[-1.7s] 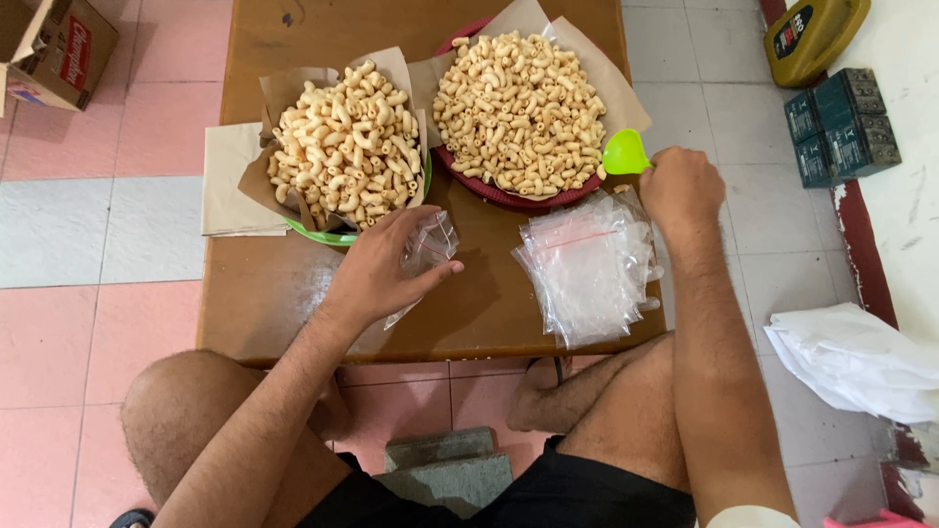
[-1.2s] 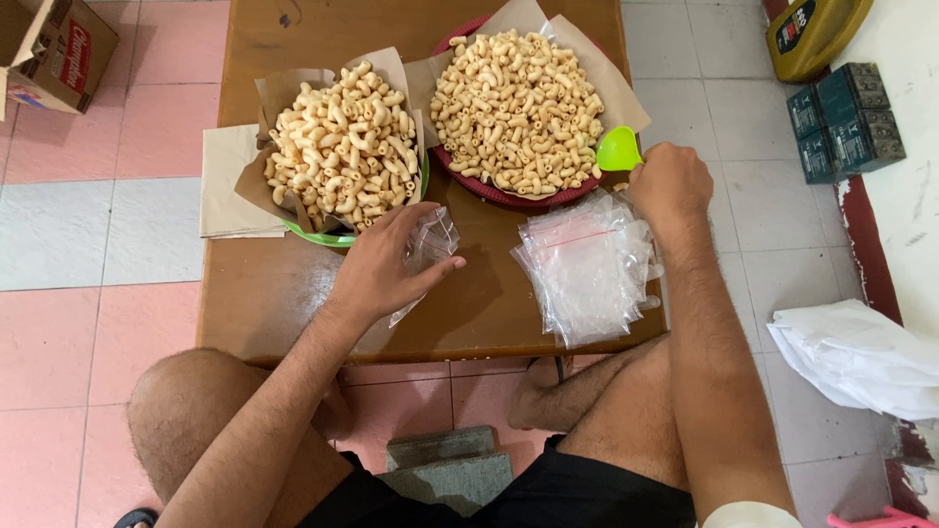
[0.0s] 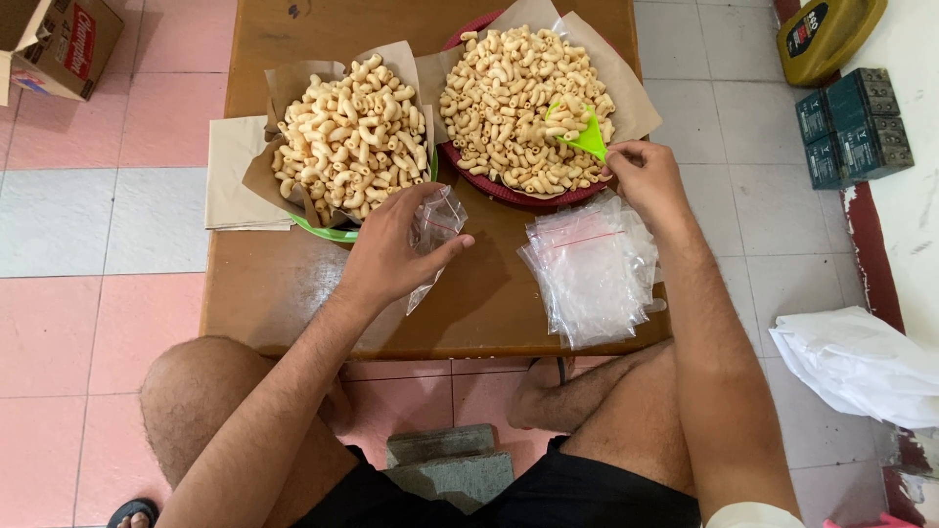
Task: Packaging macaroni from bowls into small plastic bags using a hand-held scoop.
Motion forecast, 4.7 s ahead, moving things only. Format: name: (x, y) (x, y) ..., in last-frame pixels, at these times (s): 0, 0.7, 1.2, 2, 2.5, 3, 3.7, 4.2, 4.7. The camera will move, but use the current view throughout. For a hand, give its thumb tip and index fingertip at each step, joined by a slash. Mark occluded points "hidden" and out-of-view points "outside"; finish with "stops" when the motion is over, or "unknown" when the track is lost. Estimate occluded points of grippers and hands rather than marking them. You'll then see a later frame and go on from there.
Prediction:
lime green plastic scoop: (582, 133) (576, 129) (569, 133) (508, 187) (495, 203) (491, 186) (480, 179) (477, 152) (494, 124)
small clear zip bag: (437, 230) (444, 227) (446, 228) (450, 226) (456, 224) (450, 208) (452, 210) (454, 199) (462, 184)
left hand: (468, 243)/(442, 189) (476, 239)/(448, 187) (478, 239)/(449, 187) (482, 237)/(445, 174) (485, 243)/(453, 159) (480, 223)/(437, 143) (479, 212)/(431, 141) (484, 196)/(429, 128) (494, 183)/(441, 115)
right hand: (609, 158)/(601, 153) (606, 159)/(597, 154) (604, 164)/(592, 155) (564, 207)/(544, 202) (539, 225)/(529, 218) (534, 222)/(526, 210) (519, 228)/(514, 203) (527, 220)/(514, 181) (556, 184)/(548, 155)

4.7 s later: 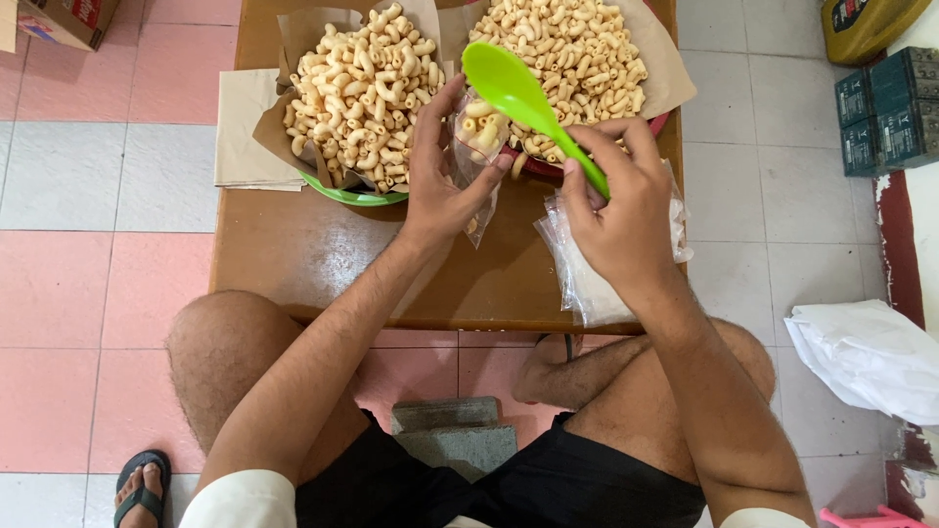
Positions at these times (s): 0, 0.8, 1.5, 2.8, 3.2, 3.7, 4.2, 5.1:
lime green plastic scoop: (514, 91) (573, 99) (511, 142) (509, 95) (451, 93) (445, 108) (681, 53) (636, 40)
small clear zip bag: (477, 154) (479, 145) (454, 132) (358, 86) (304, 90) (389, 101) (536, 55) (553, 61)
red paper-lined basket of macaroni: (560, 73) (560, 73) (560, 73) (560, 73) (560, 73) (560, 73) (560, 73) (546, 98)
green paper-lined bowl of macaroni: (364, 101) (364, 101) (364, 101) (364, 101) (375, 83) (354, 65) (355, 57) (355, 57)
left hand: (510, 154)/(458, 80) (512, 146)/(457, 64) (483, 127)/(427, 50) (394, 82)/(309, 5) (339, 93)/(244, 10) (424, 108)/(353, 24) (568, 62)/outside (575, 40)/(557, 10)
right hand: (574, 158)/(568, 126) (577, 153)/(572, 162) (547, 178)/(545, 161) (512, 152)/(503, 141) (443, 167)/(451, 131) (445, 164)/(444, 144) (637, 120)/(633, 98) (623, 102)/(632, 68)

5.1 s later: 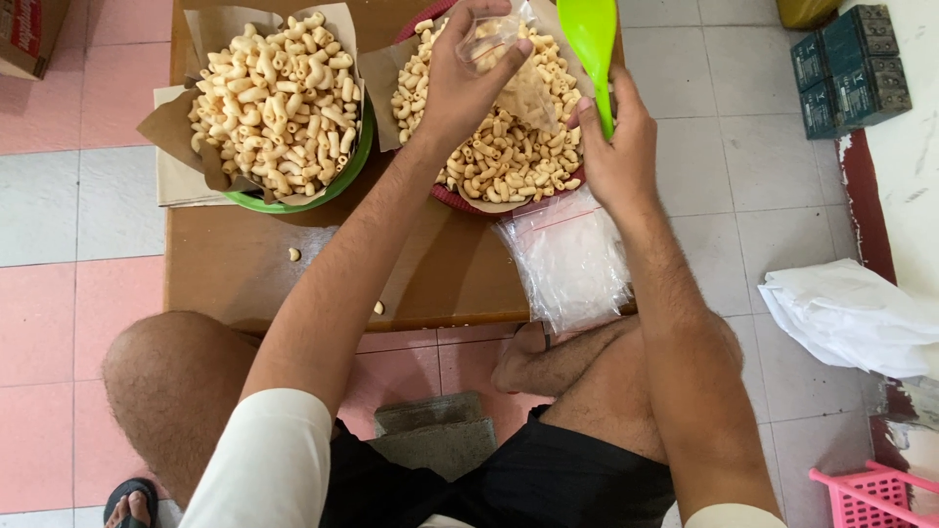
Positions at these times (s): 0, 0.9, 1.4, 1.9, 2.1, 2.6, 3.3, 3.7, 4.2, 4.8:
lime green plastic scoop: (590, 35) (470, 156) (576, 160) (597, 154) (488, 240) (436, 199) (451, 208) (449, 225) (448, 242) (622, 46)
small clear zip bag: (509, 62) (343, 192) (365, 212) (361, 208) (357, 204) (345, 200) (339, 216) (338, 209) (345, 201) (388, 179)
stack of clear zip bags: (568, 258) (568, 258) (581, 244) (606, 233) (624, 225) stops
left hand: (528, 40)/(509, 10) (381, 193)/(317, 128) (404, 221)/(344, 145) (401, 213)/(337, 140) (401, 207)/(342, 141) (386, 204)/(324, 134) (375, 229)/(350, 174) (372, 223)/(349, 169) (381, 217)/(357, 157) (433, 185)/(376, 100)
right hand: (583, 98)/(589, 64) (492, 216)/(505, 181) (517, 244)/(588, 202) (536, 225)/(618, 191) (519, 224)/(519, 215) (476, 209)/(468, 202) (472, 218)/(475, 222) (470, 235)/(475, 238) (465, 250)/(477, 250) (618, 113)/(627, 112)

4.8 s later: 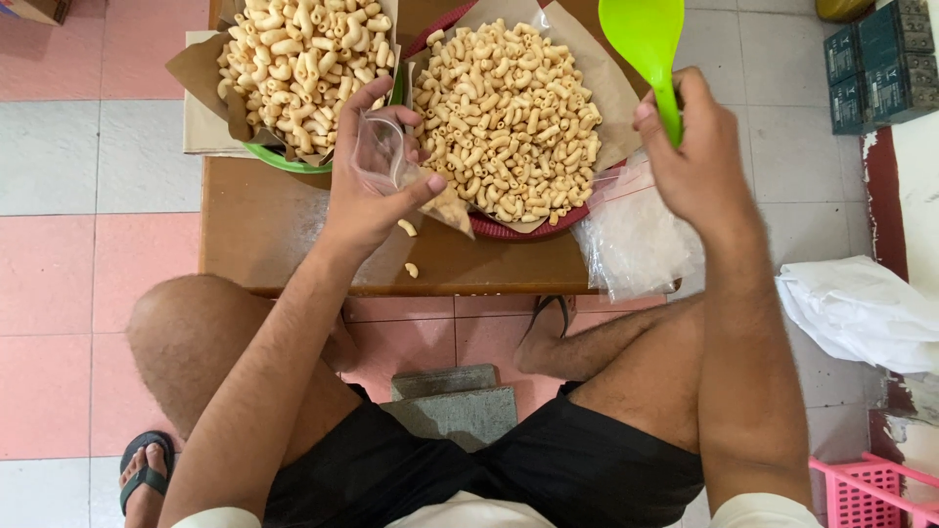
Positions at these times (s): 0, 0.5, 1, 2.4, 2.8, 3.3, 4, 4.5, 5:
lime green plastic scoop: (646, 37) (613, 74) (447, 258) (546, 135) (560, 109) (499, 144) (478, 146) (479, 132) (485, 126)
small clear zip bag: (398, 169) (419, 159) (379, 130) (416, 163) (431, 158) (455, 164) (452, 155) (448, 148) (449, 145)
left hand: (443, 176)/(388, 87) (480, 193)/(432, 109) (431, 135)/(387, 87) (453, 196)/(429, 134) (459, 189)/(434, 122) (474, 195)/(453, 117) (474, 175)/(419, 59) (473, 166)/(408, 55) (473, 160)/(410, 53)
right hand: (637, 107)/(646, 106) (625, 127)/(631, 139) (482, 276)/(493, 259) (574, 144)/(566, 148) (605, 125)/(587, 126) (555, 147)/(535, 152) (503, 175)/(496, 154) (514, 163)/(507, 136) (527, 159)/(520, 128)

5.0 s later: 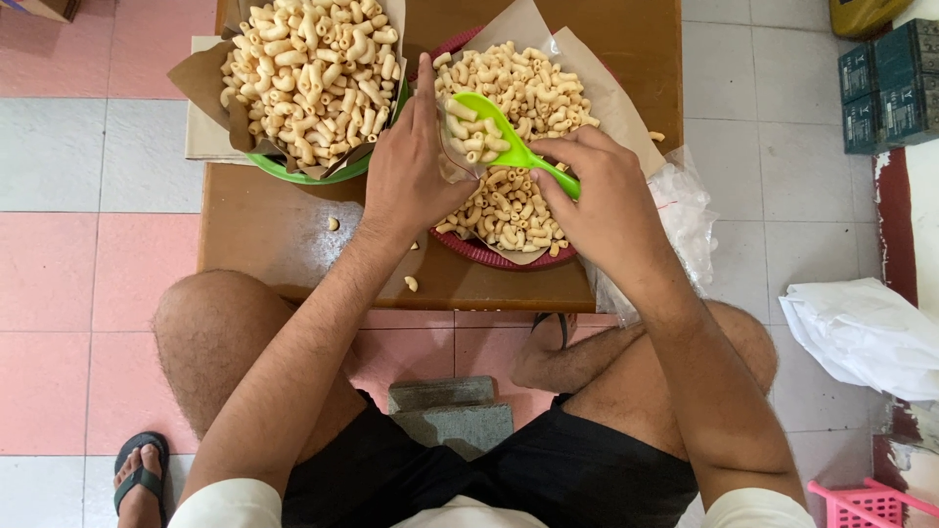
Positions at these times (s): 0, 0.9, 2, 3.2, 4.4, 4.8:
lime green plastic scoop: (493, 135) (494, 139) (614, 109) (572, 150) (490, 171) (506, 110)
small clear zip bag: (456, 153) (463, 161) (426, 141) (450, 159) (459, 178) (436, 146)
left hand: (480, 169)/(420, 59) (491, 177)/(432, 67) (471, 134)/(438, 90) (483, 189)/(441, 137) (476, 203)/(453, 142) (474, 149)/(446, 113)
right hand: (534, 170)/(529, 139) (534, 173)/(530, 145) (641, 140)/(642, 121) (610, 169)/(597, 174) (527, 204)/(526, 180) (554, 168)/(556, 131)

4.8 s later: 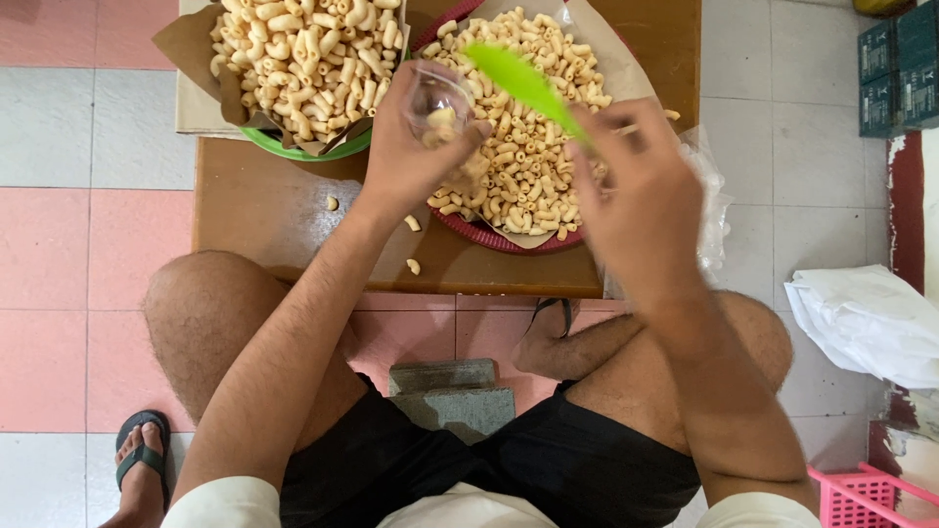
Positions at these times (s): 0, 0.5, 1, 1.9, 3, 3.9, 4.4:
lime green plastic scoop: (521, 82) (605, 44) (572, 116) (574, 105) (584, 50) (569, 105) (567, 121)
small clear zip bag: (445, 120) (423, 101) (451, 124) (455, 131) (438, 119) (445, 123) (447, 122)
left hand: (485, 124)/(456, 84) (477, 105)/(432, 63) (465, 159)/(443, 94) (472, 161)/(441, 97) (485, 124)/(447, 60) (468, 154)/(446, 86) (467, 157)/(448, 87)
right hand: (570, 147)/(575, 106) (604, 121)/(599, 133) (598, 151)/(607, 155) (607, 142)/(596, 164) (620, 128)/(628, 91) (593, 146)/(585, 127) (593, 153)/(589, 131)

